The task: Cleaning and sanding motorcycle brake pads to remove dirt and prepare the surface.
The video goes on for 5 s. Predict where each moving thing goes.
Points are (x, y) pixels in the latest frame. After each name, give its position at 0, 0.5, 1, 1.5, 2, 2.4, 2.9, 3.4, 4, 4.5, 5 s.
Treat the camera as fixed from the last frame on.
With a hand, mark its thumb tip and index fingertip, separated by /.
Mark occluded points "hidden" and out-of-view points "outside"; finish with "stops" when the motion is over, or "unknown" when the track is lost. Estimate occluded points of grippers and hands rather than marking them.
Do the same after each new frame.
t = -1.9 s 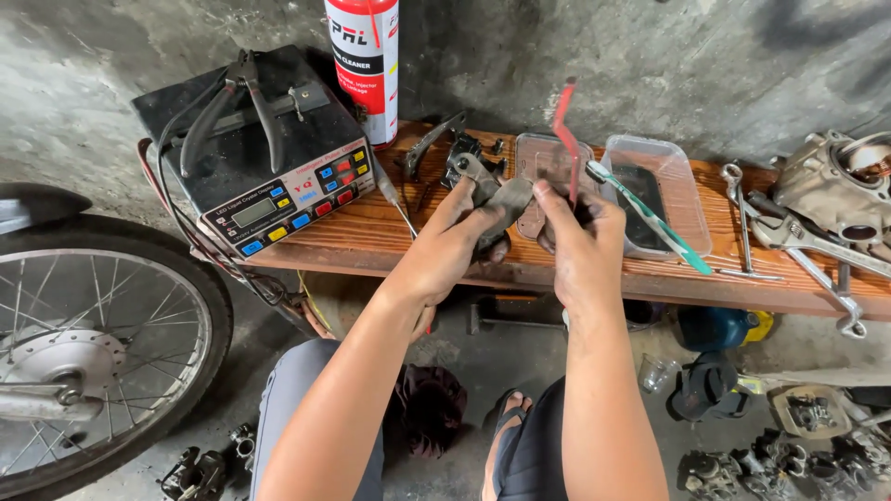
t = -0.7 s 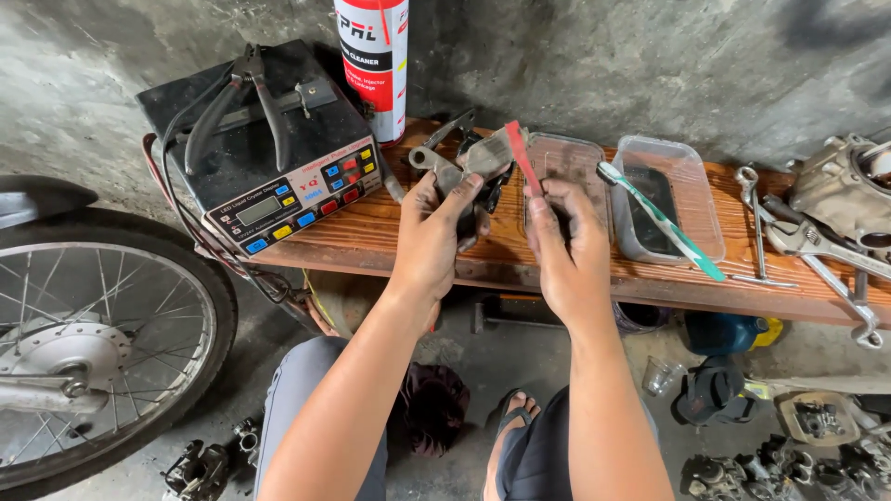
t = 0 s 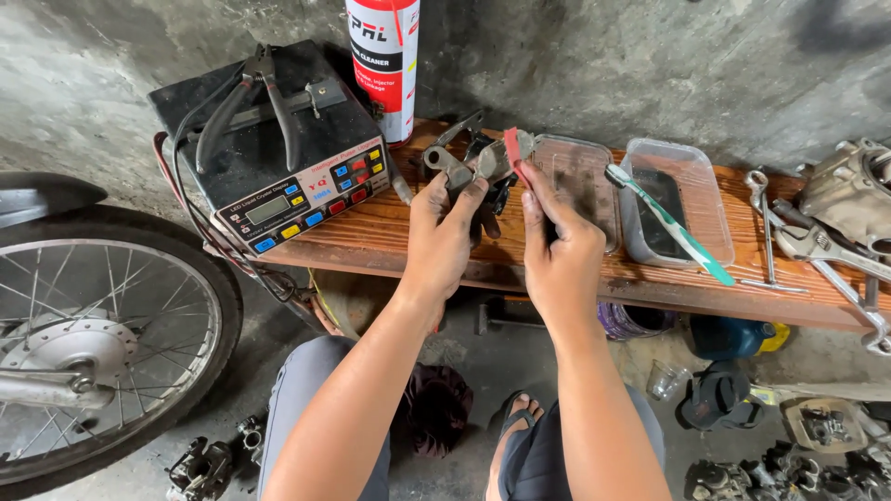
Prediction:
grey brake pad on metal bracket: (477, 167) (476, 162) (476, 166) (475, 166) (474, 164) (463, 157) (459, 153) (469, 161) (476, 168) stops
red wire brush: (526, 175) (524, 175) (521, 164) (522, 168) (518, 172) (498, 188) (501, 186) (530, 173) (542, 163) stops
left hand: (478, 172)/(495, 187) (476, 178)/(490, 158) (476, 174)/(498, 188) (474, 174)/(491, 187) (470, 171)/(484, 187) (458, 169)/(474, 179) (455, 164)/(470, 174) (463, 169)/(477, 186) (474, 175)/(486, 200) stops
right hand: (531, 200)/(522, 169) (535, 202)/(523, 171) (527, 184)/(520, 152) (533, 189)/(523, 157) (527, 198)/(518, 167) (505, 214)/(499, 182) (507, 209)/(501, 179) (534, 194)/(530, 161) (549, 184)/(544, 150) (555, 189)/(552, 157) (554, 195)/(546, 163)

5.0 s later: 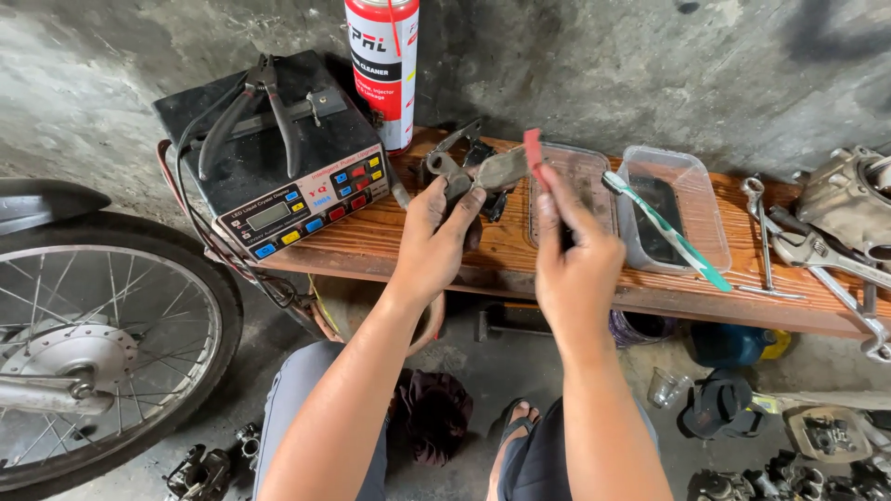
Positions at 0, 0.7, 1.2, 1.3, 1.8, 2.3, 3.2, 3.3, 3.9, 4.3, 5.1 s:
red wire brush: (542, 177) (542, 179) (514, 187) (503, 193) (491, 199) (500, 195) (516, 187) (523, 184) (520, 187) (520, 187) (530, 187)
left hand: (479, 182)/(485, 212) (475, 180)/(483, 210) (473, 186)/(492, 204) (467, 188)/(486, 206) (464, 187)/(476, 202) (468, 191)/(485, 204) (483, 208)/(498, 201) (489, 208)/(498, 191) (485, 206)/(496, 170) (479, 187)/(491, 204) (473, 186)/(491, 200)
right hand: (551, 201)/(544, 171) (548, 203)/(542, 171) (520, 214)/(516, 183) (510, 219)/(502, 188) (502, 225)/(491, 195) (508, 220)/(500, 190) (520, 214)/(515, 179) (528, 213)/(525, 180) (525, 214)/(519, 183) (528, 216)/(521, 181) (533, 215)/(526, 181)

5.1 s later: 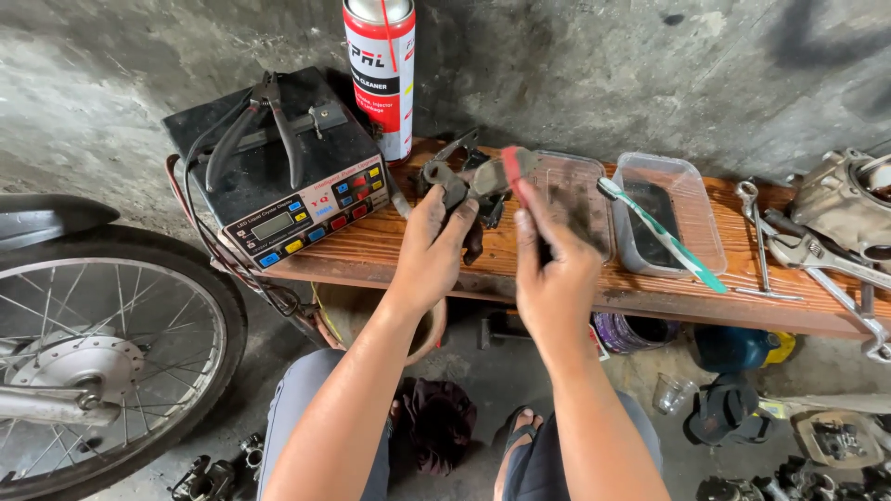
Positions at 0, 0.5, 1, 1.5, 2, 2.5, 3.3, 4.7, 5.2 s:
red wire brush: (522, 192) (547, 179) (545, 181) (535, 186) (508, 199) (527, 196) (511, 199) (546, 189) (515, 201)
left hand: (467, 193)/(484, 206) (470, 193)/(489, 212) (469, 195)/(488, 199) (473, 196)/(483, 209) (466, 190)/(483, 199) (473, 196)/(490, 208) (466, 194)/(477, 213) (471, 207)/(487, 177) (457, 199)/(472, 176)
right hand: (526, 219)/(518, 187) (548, 206)/(545, 173) (551, 206)/(549, 172) (543, 213)/(539, 179) (512, 226)/(508, 194) (527, 224)/(525, 189) (518, 227)/(511, 194) (552, 214)/(549, 182) (518, 225)/(520, 195)

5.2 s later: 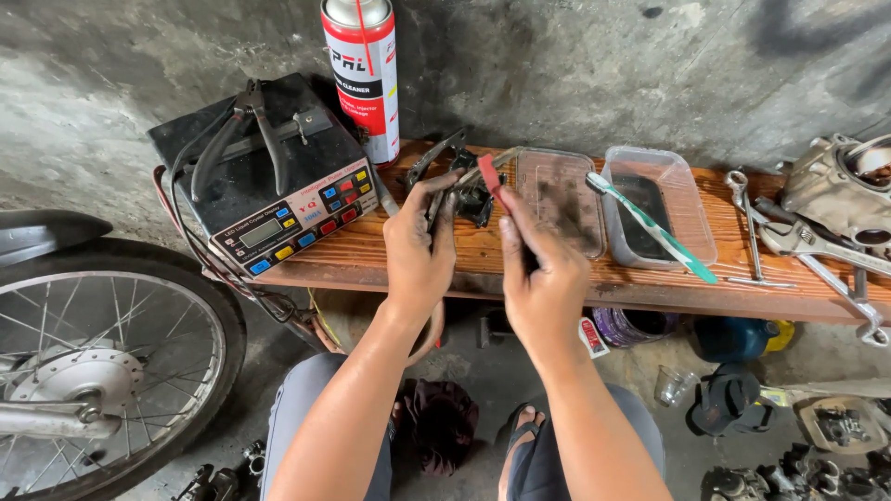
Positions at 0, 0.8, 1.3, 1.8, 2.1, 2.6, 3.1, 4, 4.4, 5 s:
red wire brush: (501, 199) (520, 192) (496, 201) (490, 203) (502, 197) (491, 204) (478, 211) (521, 191) (504, 197) (533, 185)
left hand: (445, 199)/(459, 176) (454, 208)/(474, 182) (456, 203)/(470, 178) (465, 195)/(477, 196) (466, 202)/(481, 195) (466, 208)/(467, 190) (446, 194)/(460, 183) (459, 200)/(465, 176) (453, 194)/(456, 171) (450, 193)/(450, 169)
right hand: (505, 223)/(505, 193) (529, 218)/(522, 188) (502, 224)/(495, 194) (495, 228)/(489, 198) (512, 219)/(503, 189) (499, 228)/(489, 200) (487, 233)/(479, 204) (525, 216)/(519, 183) (518, 220)/(510, 190) (539, 210)/(536, 176)

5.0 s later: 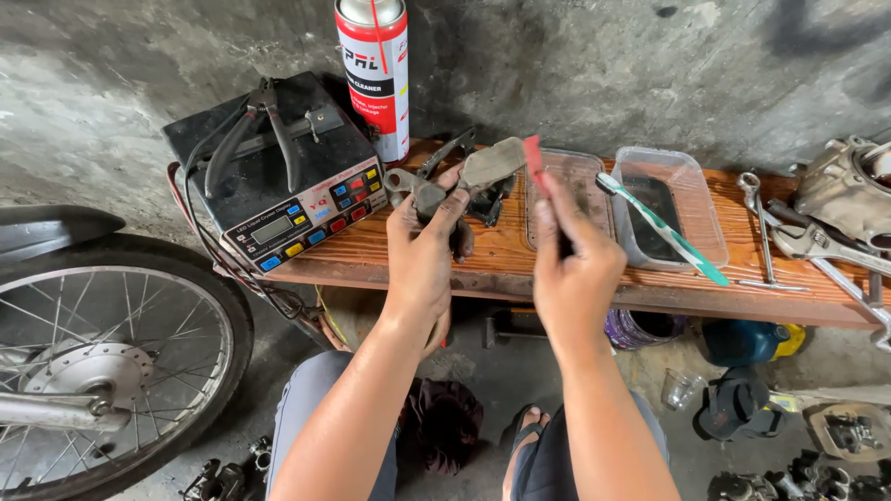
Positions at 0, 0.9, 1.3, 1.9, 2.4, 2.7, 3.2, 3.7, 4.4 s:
grey brake pad on metal bracket: (458, 180) (465, 178) (468, 183) (466, 182) (462, 182) (458, 178) (461, 176) (462, 180) (482, 208)
red wire brush: (542, 184) (493, 204) (530, 192) (522, 197) (529, 192) (510, 195) (508, 195) (579, 175) (560, 191)
left hand: (458, 190)/(458, 167) (459, 197)/(465, 173) (463, 197)/(472, 176) (463, 193)/(469, 174) (459, 195)/(466, 171) (454, 192)/(459, 172) (458, 189)/(462, 171) (458, 190)/(462, 169) (508, 225)/(504, 210)
right hand: (547, 208)/(545, 174) (502, 229)/(494, 199) (536, 214)/(530, 184) (525, 223)/(521, 194) (536, 214)/(530, 183) (521, 221)/(512, 193) (521, 220)/(514, 192) (564, 200)/(559, 181) (533, 203)/(529, 233)

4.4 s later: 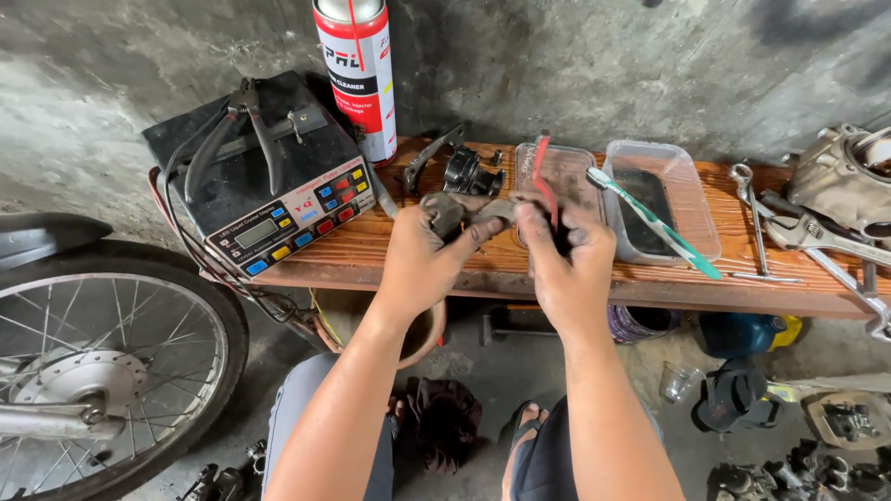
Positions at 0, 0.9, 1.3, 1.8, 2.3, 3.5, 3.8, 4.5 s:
grey brake pad on metal bracket: (469, 210) (447, 206) (446, 203) (446, 204) (442, 204) (448, 213) (450, 215) (444, 222)
red wire brush: (546, 191) (519, 205) (522, 206) (522, 204) (522, 204) (514, 206) (502, 212) (518, 206)
left hand: (496, 226)/(491, 211) (475, 202)/(461, 239) (469, 196)/(469, 215) (463, 199)/(468, 205) (464, 199)/(470, 189) stops

